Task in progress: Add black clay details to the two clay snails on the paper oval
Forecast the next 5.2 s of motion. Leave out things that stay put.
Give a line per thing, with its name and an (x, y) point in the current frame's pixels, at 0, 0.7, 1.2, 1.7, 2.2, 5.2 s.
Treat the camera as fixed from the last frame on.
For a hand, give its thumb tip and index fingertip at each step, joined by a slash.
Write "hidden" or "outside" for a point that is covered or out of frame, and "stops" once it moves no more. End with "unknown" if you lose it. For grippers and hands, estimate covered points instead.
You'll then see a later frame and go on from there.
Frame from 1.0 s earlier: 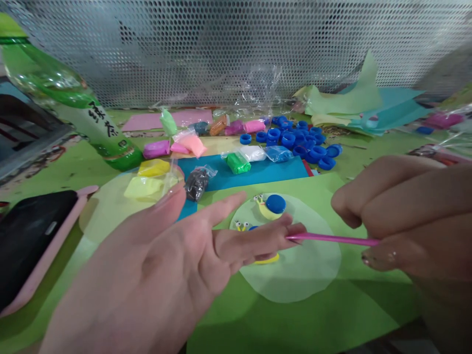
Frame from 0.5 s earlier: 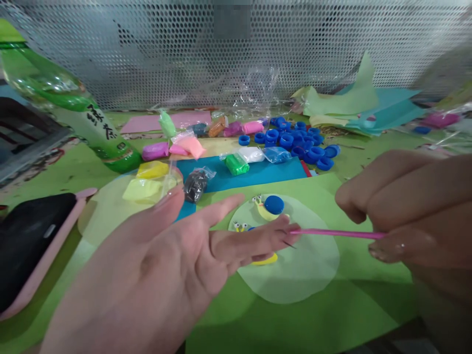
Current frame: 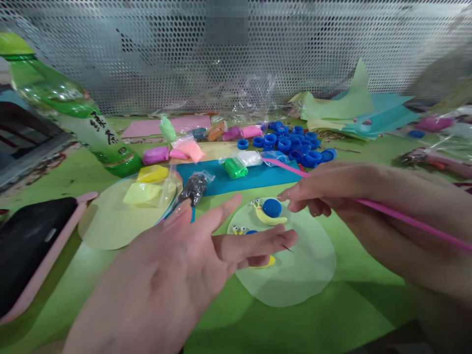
pink plastic sculpting tool: (365, 203) (336, 214) (432, 98) hidden hidden (307, 203)
left hand: (177, 220)/(236, 204) (193, 228)/(245, 204) (169, 195)/(230, 190) (194, 185)/(276, 212) (203, 183)/(256, 196) (197, 250)/(223, 250)
right hand: (321, 190)/(292, 201) (288, 224)/(280, 234) (380, 139)/(400, 134) unknown

